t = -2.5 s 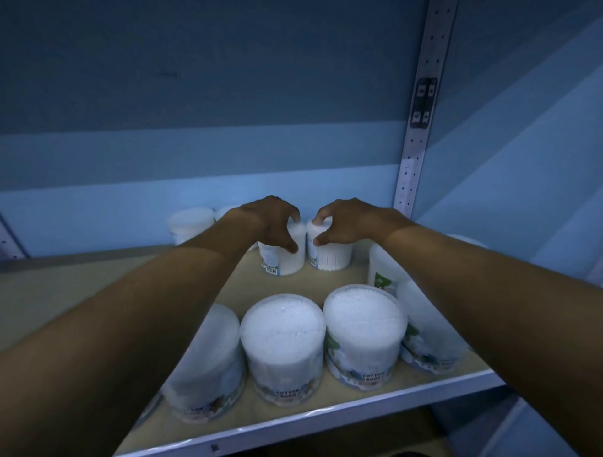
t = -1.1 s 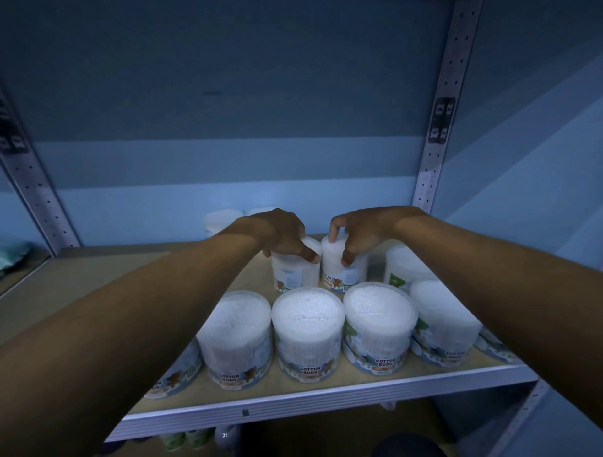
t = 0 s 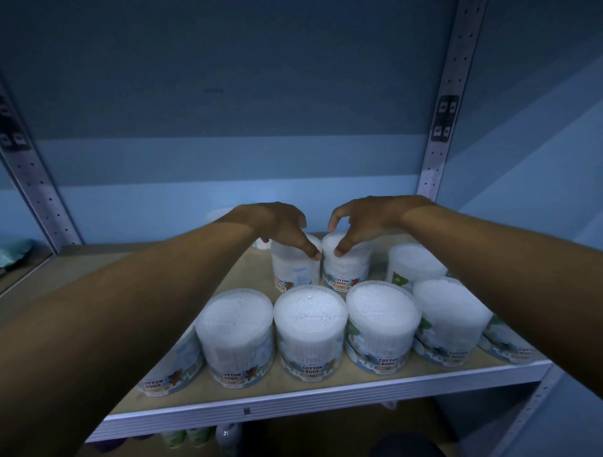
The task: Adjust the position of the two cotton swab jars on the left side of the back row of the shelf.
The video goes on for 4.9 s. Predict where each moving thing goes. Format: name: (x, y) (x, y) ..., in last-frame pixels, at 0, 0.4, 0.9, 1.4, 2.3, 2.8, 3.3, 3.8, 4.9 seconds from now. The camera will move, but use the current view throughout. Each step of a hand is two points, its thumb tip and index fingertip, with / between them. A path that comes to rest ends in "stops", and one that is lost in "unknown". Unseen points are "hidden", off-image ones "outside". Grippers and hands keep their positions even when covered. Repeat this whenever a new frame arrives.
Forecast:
clear cotton swab jar: (346, 264) (346, 264) (344, 264) (345, 264) (359, 268) (362, 270) (363, 269) (360, 268) hidden
clear cotton swab jar: (218, 216) (218, 216) (218, 216) (218, 216) (218, 216) (218, 216) (218, 216) (218, 216) (215, 234)
clear cotton swab jar: (263, 213) (263, 213) (263, 213) (263, 213) (263, 213) (263, 213) (263, 213) (263, 213) (255, 230)
left hand: (319, 254)/(304, 226) (316, 263)/(294, 241) (317, 257)/(304, 235) (325, 252)/(296, 237) (331, 266)/(300, 249) (333, 270)/(303, 249) (326, 261)/(304, 244) (257, 240)/(249, 221) (241, 223)/(230, 213)
right hand: (334, 253)/(329, 231) (334, 257)/(327, 239) (332, 253)/(329, 235) (331, 254)/(324, 235) (344, 277)/(341, 248) (342, 273)/(342, 249) (335, 264)/(342, 243) (291, 228)/(301, 222) (245, 220)/(245, 214)

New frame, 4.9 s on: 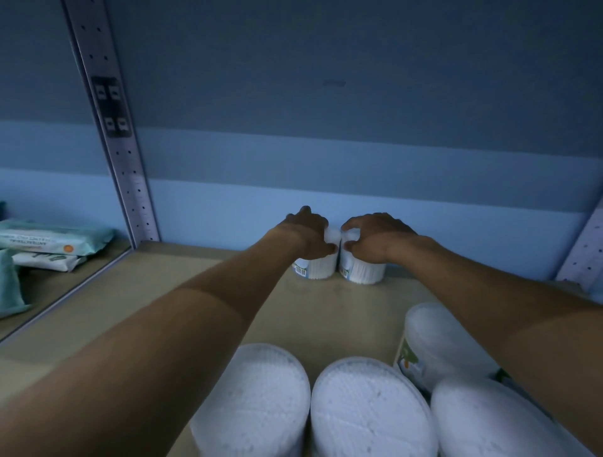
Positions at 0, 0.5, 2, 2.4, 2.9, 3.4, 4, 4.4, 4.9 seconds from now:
clear cotton swab jar: (316, 259) (304, 281) (269, 328) (270, 327) (274, 325) (276, 324) (273, 329) (268, 349) (262, 377)
clear cotton swab jar: (362, 261) (361, 282) (347, 320) (348, 320) (350, 322) (350, 321) (353, 322) (358, 340) (366, 361)
left hand: (337, 246)/(322, 230) (330, 265)/(316, 233) (319, 285)/(276, 266) (305, 296)/(298, 266) (323, 283)/(297, 245) (314, 289)/(299, 259) (317, 294)/(290, 260) (320, 309)/(289, 275) (307, 313)/(287, 289)
right hand: (344, 244)/(340, 234) (344, 262)/(336, 240) (344, 302)/(330, 273) (329, 296)/(333, 270) (343, 303)/(331, 275) (341, 304)/(332, 275) (333, 301)/(329, 271) (335, 316)/(331, 285) (348, 325)/(330, 298)

